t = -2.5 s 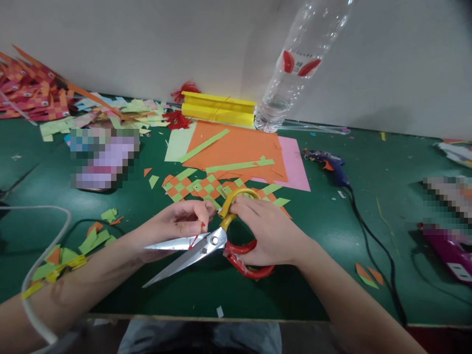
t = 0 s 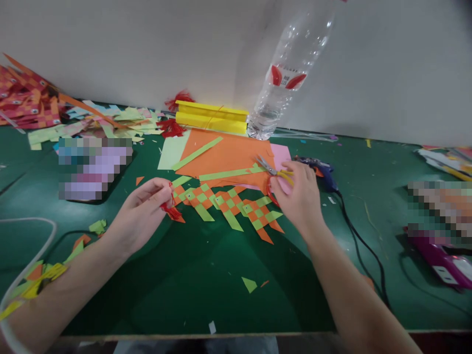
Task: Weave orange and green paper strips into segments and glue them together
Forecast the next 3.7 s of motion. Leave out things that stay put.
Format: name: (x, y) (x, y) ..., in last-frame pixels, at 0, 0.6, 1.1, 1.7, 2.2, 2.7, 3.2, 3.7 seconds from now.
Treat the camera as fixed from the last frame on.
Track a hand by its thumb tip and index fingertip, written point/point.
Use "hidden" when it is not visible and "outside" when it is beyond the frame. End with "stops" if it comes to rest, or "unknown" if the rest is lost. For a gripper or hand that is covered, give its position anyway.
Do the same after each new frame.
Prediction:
red tassel with cord: (172, 211) (210, 246) (195, 232) (196, 236) (192, 236) stops
left hand: (172, 191)/(169, 195) (208, 244)/(210, 250) (201, 238)/(219, 226) (197, 223)/(203, 213) (160, 185)/(156, 182) (150, 181)/(153, 180) (158, 185)/(164, 185) (150, 177)/(156, 175)
right hand: (273, 181)/(278, 169) (201, 256)/(208, 250) (229, 216)/(232, 223) (229, 225)/(229, 231) (220, 244)/(227, 250) (214, 252)/(221, 245) (240, 208)/(240, 214) (260, 189)/(260, 196)

